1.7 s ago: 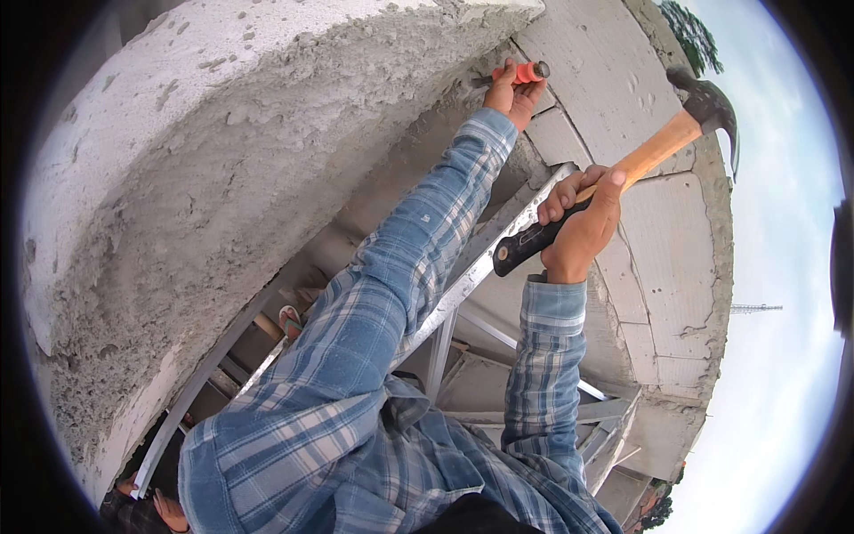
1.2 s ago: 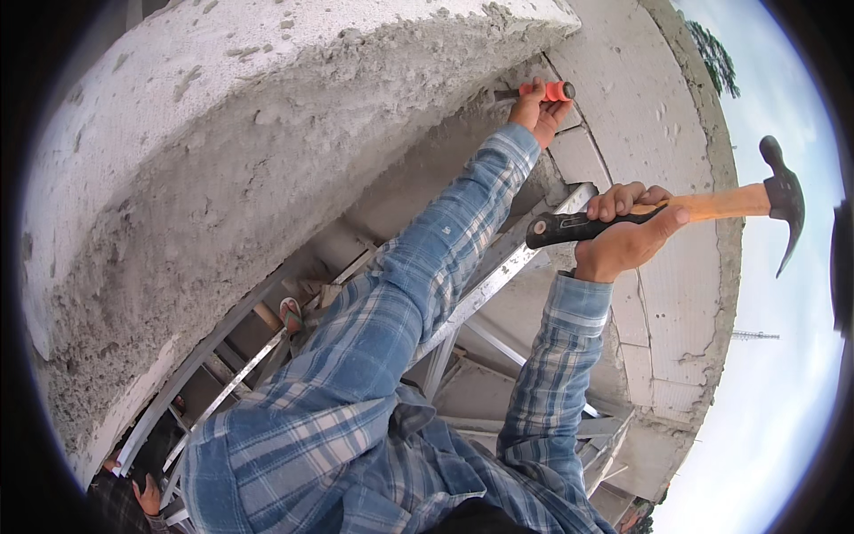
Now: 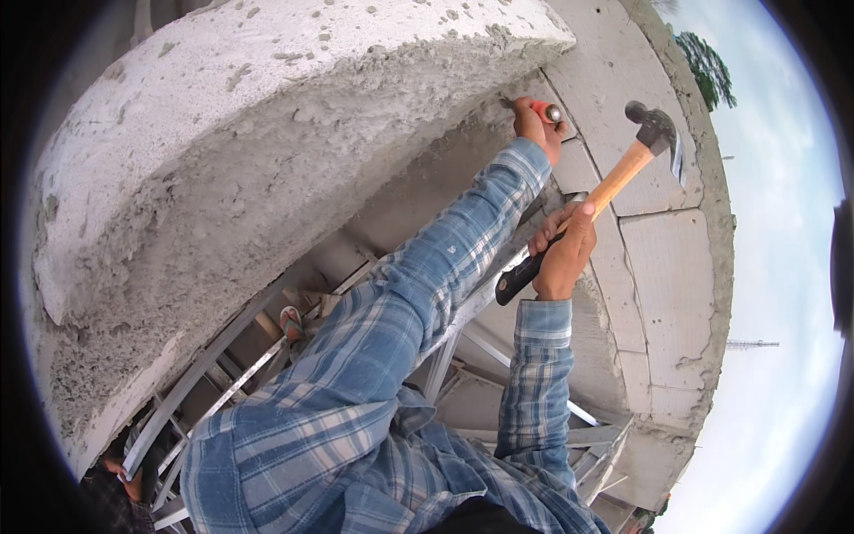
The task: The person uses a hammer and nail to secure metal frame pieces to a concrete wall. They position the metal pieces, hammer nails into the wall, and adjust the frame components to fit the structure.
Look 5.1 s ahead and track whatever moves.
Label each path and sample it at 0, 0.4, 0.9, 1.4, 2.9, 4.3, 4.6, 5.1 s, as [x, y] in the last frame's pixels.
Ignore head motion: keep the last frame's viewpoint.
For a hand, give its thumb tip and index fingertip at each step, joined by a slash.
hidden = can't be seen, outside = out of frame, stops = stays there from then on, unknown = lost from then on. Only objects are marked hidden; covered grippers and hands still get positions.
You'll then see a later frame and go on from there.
claw hammer with wooden handle: [596, 200] [653, 248] [685, 269] [644, 235] [561, 194] [488, 259] [448, 284] [440, 291]
chisel with orange handle: [536, 109] [552, 138] [545, 132] [538, 132] [524, 113] [459, 139] stops
left hand: [528, 98]/[541, 106] [549, 125]/[554, 133] [545, 121]/[553, 126] [544, 122]/[549, 130] [529, 99]/[540, 105] [459, 128]/[473, 140] [452, 126]/[466, 137] [452, 129]/[465, 139]
right hand: [593, 206]/[561, 222] [654, 250]/[619, 252] [685, 278]/[639, 260] [654, 238]/[614, 242] [591, 192]/[563, 214] [489, 279]/[513, 264] [459, 294]/[480, 270] [458, 294]/[477, 268]

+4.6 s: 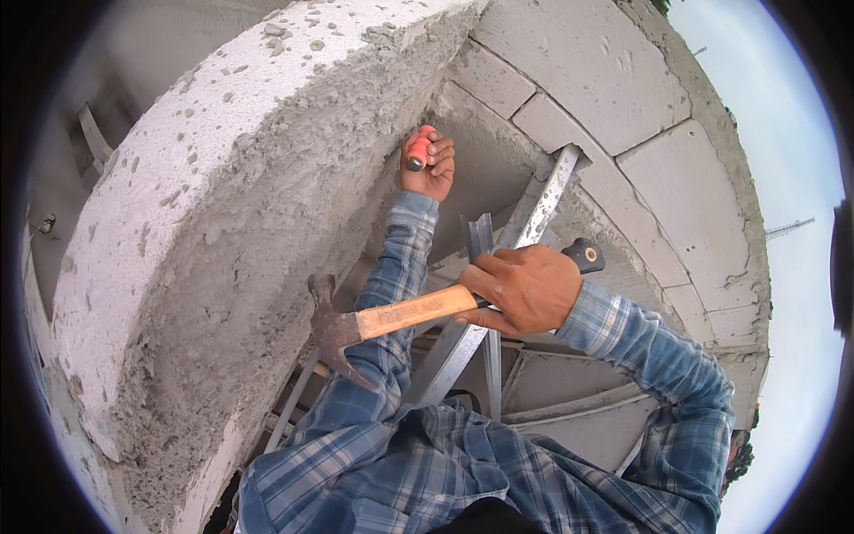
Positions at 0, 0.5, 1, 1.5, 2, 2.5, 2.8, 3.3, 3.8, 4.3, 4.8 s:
claw hammer with wooden handle: [456, 299] [453, 307] [481, 271] [503, 208] [460, 279] [498, 194] [482, 271] [480, 241] [508, 203] [501, 247] [486, 222]
right hand: [470, 307]/[485, 273] [470, 306]/[484, 271] [492, 277]/[506, 245] [506, 234]/[529, 214] [478, 268]/[492, 239] [491, 223]/[519, 206] [487, 291]/[508, 257] [480, 260]/[503, 230] [502, 235]/[531, 217] [502, 266]/[525, 238] [486, 249]/[504, 220]

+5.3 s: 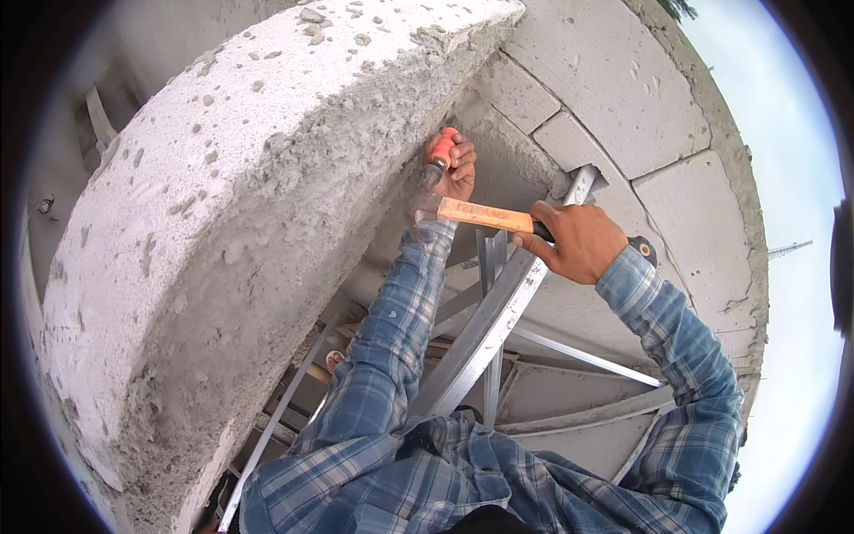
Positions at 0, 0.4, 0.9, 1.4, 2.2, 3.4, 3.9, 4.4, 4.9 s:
claw hammer with wooden handle: [520, 223] [555, 250] [539, 223] [576, 245] [508, 207] [604, 215] [600, 220] [568, 198] [613, 189]
chisel with orange handle: [443, 146] [484, 128] [485, 109] [487, 120] [481, 102] [488, 96] [504, 117] [493, 101] [491, 96]
left hand: [434, 131]/[455, 132] [494, 120]/[497, 134] [504, 90]/[502, 106] [502, 103]/[500, 119] [505, 86]/[508, 102] [502, 75]/[509, 90] [514, 105]/[518, 115] [490, 85]/[502, 92] [490, 79]/[501, 85]
right hand: [519, 244]/[545, 228] [562, 254]/[530, 273] [555, 221]/[521, 244] [571, 248]/[531, 254] [515, 202]/[491, 228] [620, 235]/[577, 221] [612, 226]/[571, 244] [589, 188]/[552, 212] [617, 182]/[576, 203]

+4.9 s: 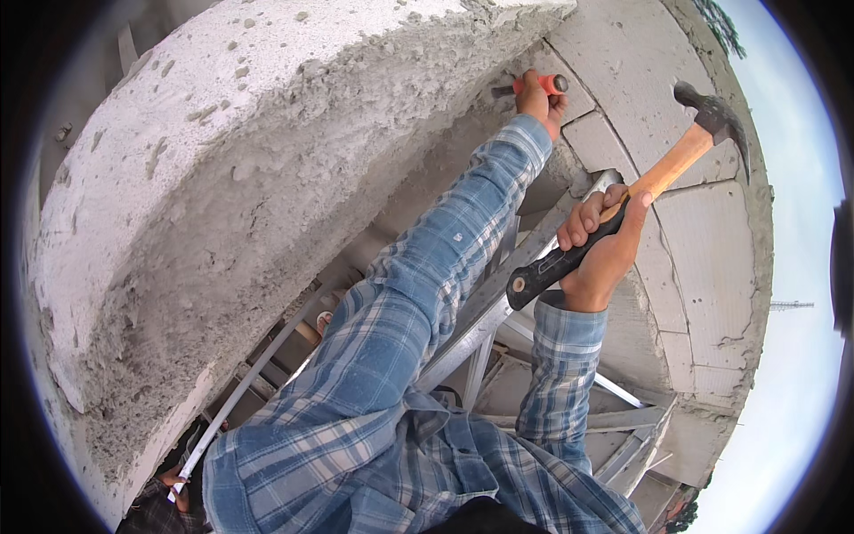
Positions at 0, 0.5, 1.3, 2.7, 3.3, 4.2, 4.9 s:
claw hammer with wooden handle: [638, 196] [639, 213] [574, 186] [651, 228] [597, 197] [596, 169] [575, 175]
chisel with orange handle: [531, 85] [547, 88] [531, 78] [540, 104] [540, 90] [538, 78] [533, 81]
left hand: [533, 69]/[542, 77] [548, 74]/[557, 86] [533, 64]/[543, 70] [539, 90]/[547, 105] [532, 74]/[546, 84] [531, 68]/[544, 71] [526, 68]/[542, 75]
right hand: [643, 191]/[599, 203] [655, 218]/[607, 225] [604, 169]/[566, 194] [638, 243]/[607, 259] [610, 197]/[583, 233] [614, 170]/[581, 197] [590, 170]/[561, 200]

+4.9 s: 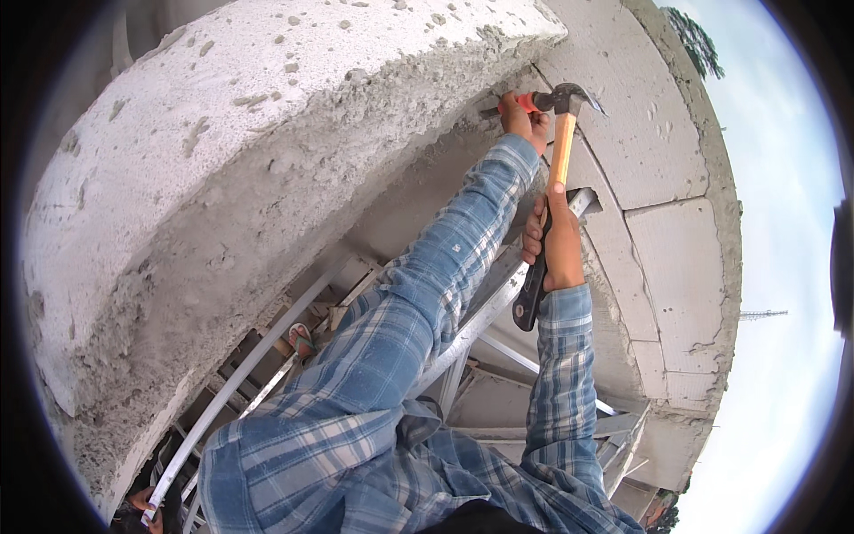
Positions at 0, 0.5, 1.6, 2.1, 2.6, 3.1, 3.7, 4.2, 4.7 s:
claw hammer with wooden handle: [555, 194] [604, 356] [464, 376] [465, 374] [462, 370] [462, 368] [457, 368] [462, 366] [462, 361]
chisel with orange handle: [516, 105] [504, 233] [391, 374] [384, 366] [390, 364] [394, 367] [390, 369] [402, 358] [397, 362]
left hand: [511, 92]/[525, 100] [518, 263]/[509, 246] [402, 390]/[383, 383] [396, 387]/[380, 378] [400, 387]/[381, 379] [403, 388]/[384, 380] stops
right hand: [569, 190]/[541, 217] [591, 361]/[579, 365] [457, 396]/[458, 392] [459, 387]/[460, 384] [452, 382]/[453, 383] [450, 379]/[452, 382] [446, 378]/[449, 379] [452, 374]/[454, 382] [451, 370]/[456, 380]

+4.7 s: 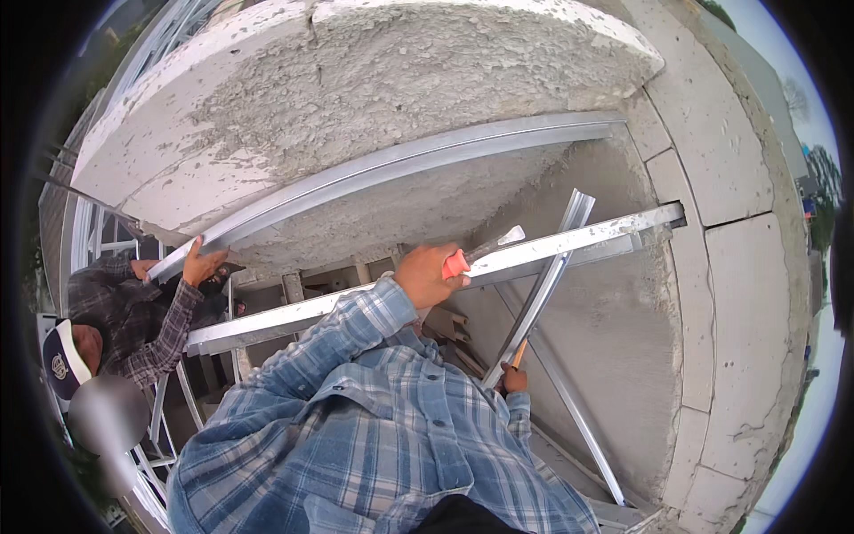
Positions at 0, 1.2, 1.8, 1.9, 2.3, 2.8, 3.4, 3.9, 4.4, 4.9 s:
claw hammer with wooden handle: [516, 360] [498, 370] [597, 335] [636, 308] [668, 311] [581, 369] [574, 328] [585, 315] [643, 267] [835, 242]
chisel with orange handle: [474, 255] [465, 256] [463, 252] [461, 251] [454, 233] [530, 256] [520, 51] outside outside outside
left hand: [468, 282]/[460, 266] [460, 284]/[452, 269] [460, 280]/[450, 264] [462, 279]/[453, 263] [454, 265]/[446, 248] [524, 297]/[525, 268] [513, 97]/[501, 45] [487, 3]/outside outside [483, 0]/outside
right hand: [502, 363]/[501, 376] [487, 368]/[485, 379] [585, 332]/[583, 332] [625, 308]/[619, 305] [688, 302]/[659, 293] [606, 360]/[586, 356] [579, 307]/[567, 298] [600, 304]/[575, 291] [639, 254]/[634, 242] [826, 203]/[829, 202]

